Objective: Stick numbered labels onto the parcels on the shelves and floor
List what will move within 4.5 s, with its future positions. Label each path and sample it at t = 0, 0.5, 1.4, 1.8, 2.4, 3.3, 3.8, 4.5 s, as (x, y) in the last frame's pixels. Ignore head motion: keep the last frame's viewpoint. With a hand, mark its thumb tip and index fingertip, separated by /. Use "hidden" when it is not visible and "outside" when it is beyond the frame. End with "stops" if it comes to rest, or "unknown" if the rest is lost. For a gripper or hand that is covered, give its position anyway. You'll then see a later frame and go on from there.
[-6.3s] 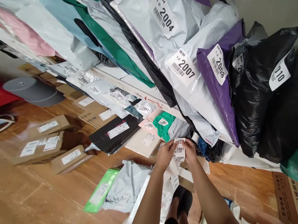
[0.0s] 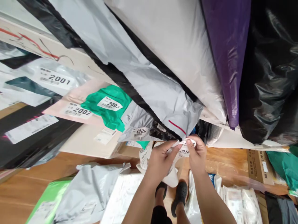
strip of numbered labels: (179, 156) (185, 148) (182, 147) (174, 154) (191, 182) hidden hidden outside
white label 2009: (183, 142) (188, 131) (185, 128) (188, 128) (191, 128) stops
white label 2010: (184, 152) (184, 146) (184, 137) (174, 145) (246, 174) hidden outside (249, 207)
white label 2011: hidden hidden (182, 149) (176, 157) (262, 182) hidden hidden outside
left hand: (182, 144)/(183, 145) (185, 132)/(185, 131) (184, 136)/(180, 141) (171, 155)/(172, 156) outside/(129, 219) unknown
right hand: (187, 140)/(186, 140) (191, 132)/(190, 128) (188, 125)/(188, 126) (194, 135)/(202, 129) (256, 190)/(252, 181) unknown

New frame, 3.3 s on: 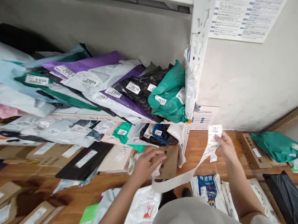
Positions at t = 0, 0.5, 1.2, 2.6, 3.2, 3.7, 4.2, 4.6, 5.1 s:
strip of numbered labels: (198, 167) (181, 155) (164, 158) (164, 151) (162, 150) (160, 146) (158, 153) (155, 159) (158, 151)
white label 2010: (215, 129) (183, 141) (164, 146) hidden (165, 140) (162, 137) (161, 138) stops
white label 2011: hidden hidden (165, 156) hidden hidden hidden hidden (156, 153) (159, 146)
white label 2008: hidden (181, 158) hidden hidden hidden hidden hidden (156, 159) (158, 151)
left hand: (164, 156)/(164, 155) (180, 151)/(181, 152) (163, 148)/(163, 151) (164, 139)/(165, 139) (163, 137)/(162, 141) (161, 139)/(160, 142) unknown
right hand: (215, 135)/(214, 132) (183, 148)/(187, 137) (165, 148)/(165, 149) unknown

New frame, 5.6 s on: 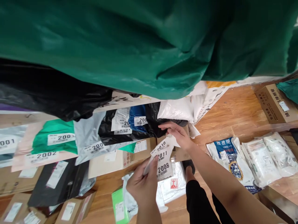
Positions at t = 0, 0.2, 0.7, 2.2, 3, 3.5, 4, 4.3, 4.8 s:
strip of numbered labels: (163, 162) (162, 164) (167, 189) (176, 159) (181, 158) (188, 217) outside outside outside
white label 2010: (160, 147) (157, 138) (161, 128) stops
white label 2011: (162, 155) (161, 151) (167, 174) (175, 148) (183, 128) (176, 113) (169, 125) (169, 125) hidden
white label 2008: (163, 168) (163, 166) (167, 196) (177, 162) (182, 161) (188, 210) outside outside outside
left hand: (155, 157)/(152, 156) (157, 152)/(150, 146) (162, 173)/(135, 163) (171, 146)/(171, 151) (178, 148)/(174, 156) unknown
right hand: (165, 133)/(157, 131) (161, 137)/(164, 135) (166, 125)/(169, 126) (177, 148)/(179, 144) (187, 124)/(187, 125) (175, 112)/(183, 106) outside/(186, 212) outside outside

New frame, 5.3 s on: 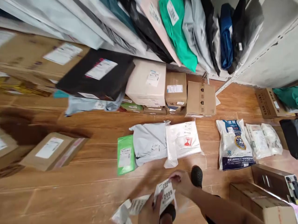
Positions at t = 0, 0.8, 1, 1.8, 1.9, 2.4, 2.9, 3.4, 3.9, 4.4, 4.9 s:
strip of numbered labels: (165, 195) (168, 167) (167, 170) (157, 188) (157, 188) (158, 180) (152, 183) (146, 187) (138, 192) (139, 190) (137, 192)
white label 2008: (164, 185) (169, 156) (169, 158) (181, 159) (183, 159) hidden hidden hidden hidden hidden hidden
right hand: (167, 182)/(167, 182) (172, 155)/(172, 154) (170, 158)/(171, 157) unknown

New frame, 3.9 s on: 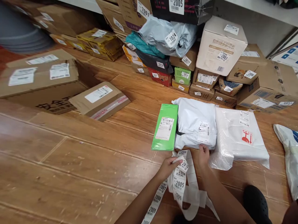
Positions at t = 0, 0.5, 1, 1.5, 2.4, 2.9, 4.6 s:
strip of numbered labels: (180, 177) (184, 174) (181, 176) (180, 178) (173, 196) (176, 191) hidden
left hand: (184, 161)/(183, 164) (180, 155)/(182, 158) (176, 155)/(179, 159) (176, 161)/(175, 166) (173, 187)/(174, 183) (174, 186)/(175, 181) unknown
right hand: (197, 145)/(196, 147) (182, 153)/(183, 152) (183, 154)/(181, 153) (180, 160)/(180, 160) (161, 160)/(162, 160) (159, 149)/(154, 145) unknown

